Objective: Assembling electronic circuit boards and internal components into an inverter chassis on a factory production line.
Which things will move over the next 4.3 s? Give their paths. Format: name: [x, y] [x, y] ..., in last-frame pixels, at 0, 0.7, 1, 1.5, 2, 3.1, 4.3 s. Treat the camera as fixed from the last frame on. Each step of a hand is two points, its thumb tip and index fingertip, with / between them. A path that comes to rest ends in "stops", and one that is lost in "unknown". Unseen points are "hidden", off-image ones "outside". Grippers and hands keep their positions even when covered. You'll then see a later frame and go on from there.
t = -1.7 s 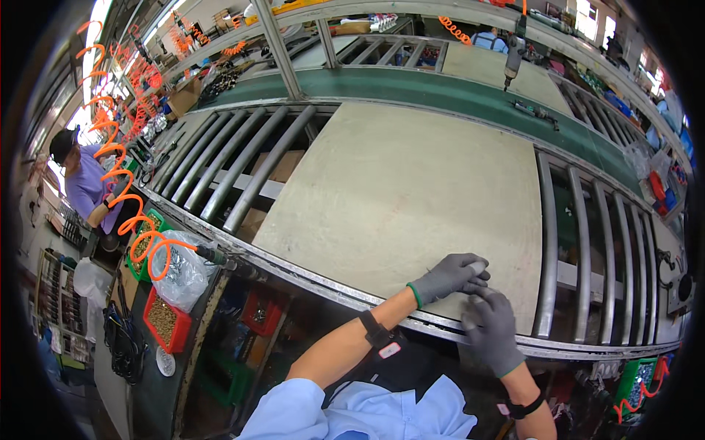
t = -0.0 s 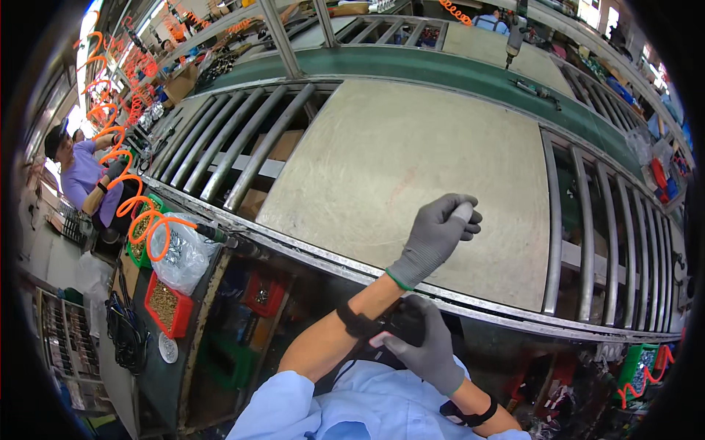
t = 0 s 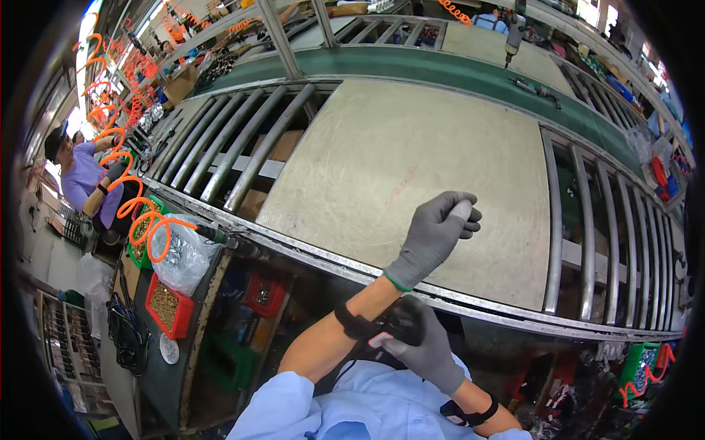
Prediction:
left hand: [467, 205]/[473, 203] [476, 238]/[493, 217] [466, 277]/[481, 228] [318, 213]/[405, 191] [380, 184]/[403, 187] [388, 193]/[395, 193] [170, 289]/[220, 189]
right hand: [382, 340]/[404, 301] [369, 356]/[373, 335] [368, 362]/[372, 338] [365, 368]/[368, 334] [375, 336]/[370, 331] [393, 305]/[377, 311] [353, 379]/[359, 354]

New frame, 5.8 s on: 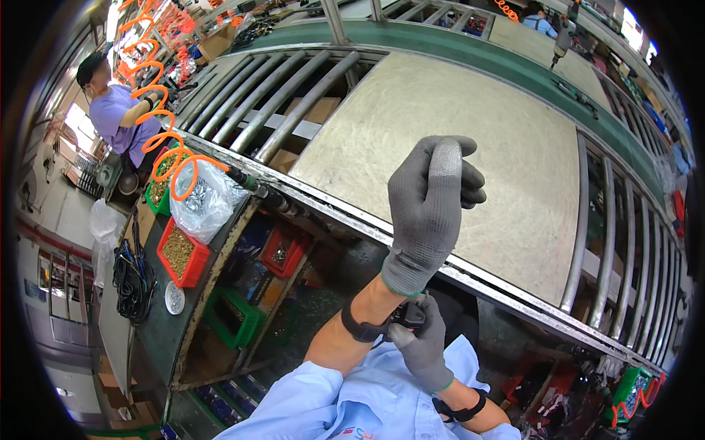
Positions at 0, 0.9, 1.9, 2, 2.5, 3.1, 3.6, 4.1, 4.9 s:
grey metal inverter chassis with black fan: hidden [375, 138] [375, 138] [375, 138] [375, 138] [375, 138] [375, 138] [375, 138] [390, 143]
left hand: [442, 139]/[469, 148] [449, 205]/[484, 162] [441, 241]/[482, 169] [418, 246]/[482, 173] [445, 222]/[500, 170] [390, 139]/[416, 141] [402, 152]/[418, 154] [405, 151]/[421, 156] [334, 160]/[328, 147]
right hand: [391, 328]/[399, 306] [392, 339]/[399, 317] [388, 335]/[401, 320] [389, 336]/[401, 320] [389, 337]/[396, 319] [389, 313]/[400, 286] [402, 305]/[401, 287] [373, 323]/[381, 301] [377, 251]/[378, 241]

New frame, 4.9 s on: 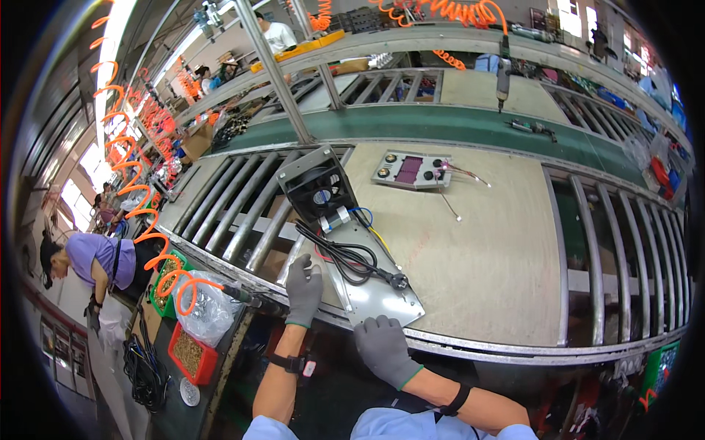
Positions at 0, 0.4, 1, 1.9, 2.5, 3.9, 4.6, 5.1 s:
grey metal inverter chassis with black fan: [352, 253] [385, 245] [384, 245] [396, 258] [436, 286] [440, 287] [459, 286] [467, 272]
bundled black power cord: [347, 258] [347, 258] [389, 247] [225, 246] [414, 206] [414, 206] [414, 206] [397, 245]
left hand: [314, 266]/[306, 255] [351, 268]/[347, 243] [367, 259]/[365, 240] [260, 240]/[250, 237] [357, 233]/[349, 223] [388, 307]/[384, 288] [407, 267]/[401, 253] [402, 263]/[391, 251]
right hand: [363, 342]/[363, 333] [486, 314]/[483, 313] [421, 306]/[422, 289] [458, 311]/[453, 306] [500, 344]/[503, 337] [445, 317]/[449, 310] [415, 307]/[410, 290] [440, 248]/[438, 248]

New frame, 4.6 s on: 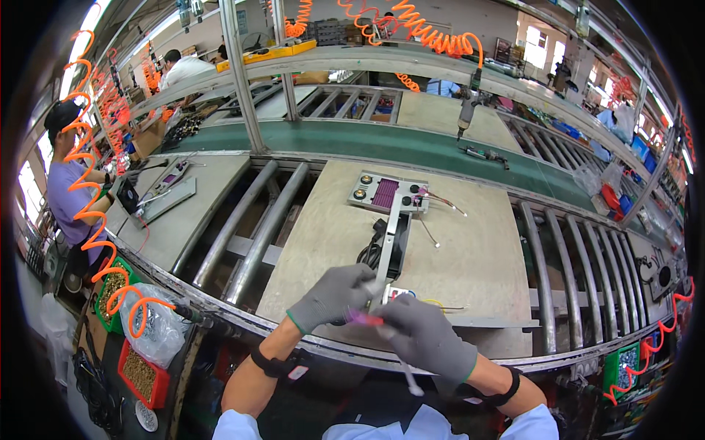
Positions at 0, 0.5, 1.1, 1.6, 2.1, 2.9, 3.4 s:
grey metal inverter chassis with black fan: [424, 308] [433, 294] [428, 295] [432, 293] [425, 312] [430, 309] [414, 309]
bundled black power cord: [371, 251] [352, 267] [345, 272] [332, 225] [330, 243] stops
left hand: [370, 289]/[363, 275] [360, 284]/[347, 271] [345, 314]/[328, 285] [318, 253]/[307, 252] [308, 263]/[293, 246] [373, 291]/[375, 258] [346, 291]/[330, 269]
right hand: [385, 330]/[379, 313] [408, 272]/[404, 272] [407, 259]/[406, 245] [427, 297]/[437, 284] [421, 314]/[431, 299] [418, 316]/[428, 300] [426, 315]/[424, 296]

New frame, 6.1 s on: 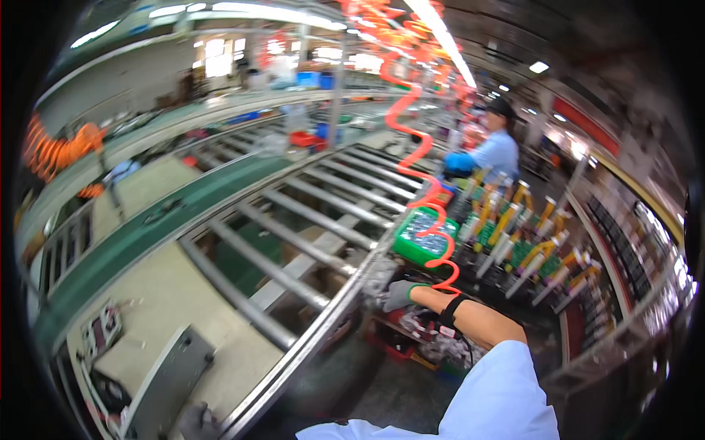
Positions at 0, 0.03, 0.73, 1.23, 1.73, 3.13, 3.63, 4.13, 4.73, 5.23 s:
silver pneumatic screwdriver with coiled hose: [374, 302] [380, 305] [287, 382] [286, 385] [278, 407] outside outside outside [243, 438] [255, 429]
left hand: [208, 411]/[205, 403] [208, 410]/[205, 401] [210, 403]/[212, 389] [198, 402]/[192, 393] [209, 404]/[204, 403] outside/[205, 438] outside unknown
right hand: [392, 314]/[395, 304] [394, 318]/[400, 309] [313, 400]/[315, 389] [306, 405]/[312, 395] [292, 425]/[292, 414] outside outside outside outside outside/[276, 435]

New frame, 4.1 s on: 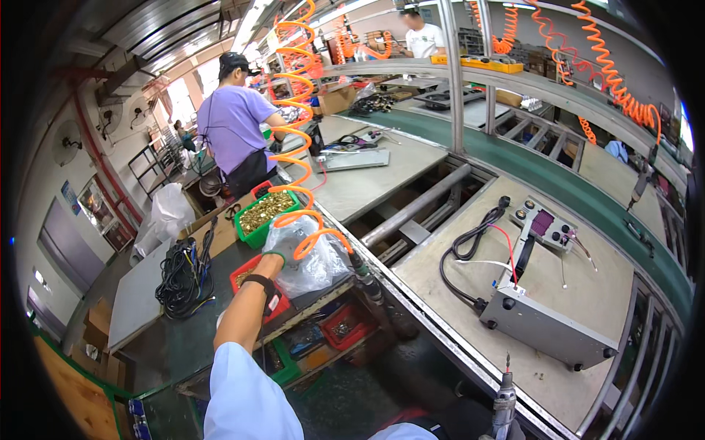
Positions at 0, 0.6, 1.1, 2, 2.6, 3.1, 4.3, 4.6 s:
silver pneumatic screwdriver with coiled hose: [503, 405] [504, 412] [509, 420] [530, 425] [534, 409] [538, 403] [552, 399] [547, 400]
handful of small silver screws: hidden hidden [372, 328] [515, 355] [556, 361] stops
left hand: [303, 251]/[302, 245] [288, 254]/[288, 245] [374, 320]/[376, 322] [506, 351]/[509, 345] [557, 318]/[555, 317] [580, 316]/[574, 318] [577, 331]/[572, 332] [576, 329]/[570, 332]
right hand: [484, 439]/[495, 427] outside/[497, 427] outside/[499, 438] outside [511, 432]/[517, 426] [517, 422]/[518, 420] [536, 421]/[525, 426] [534, 417]/[524, 421]

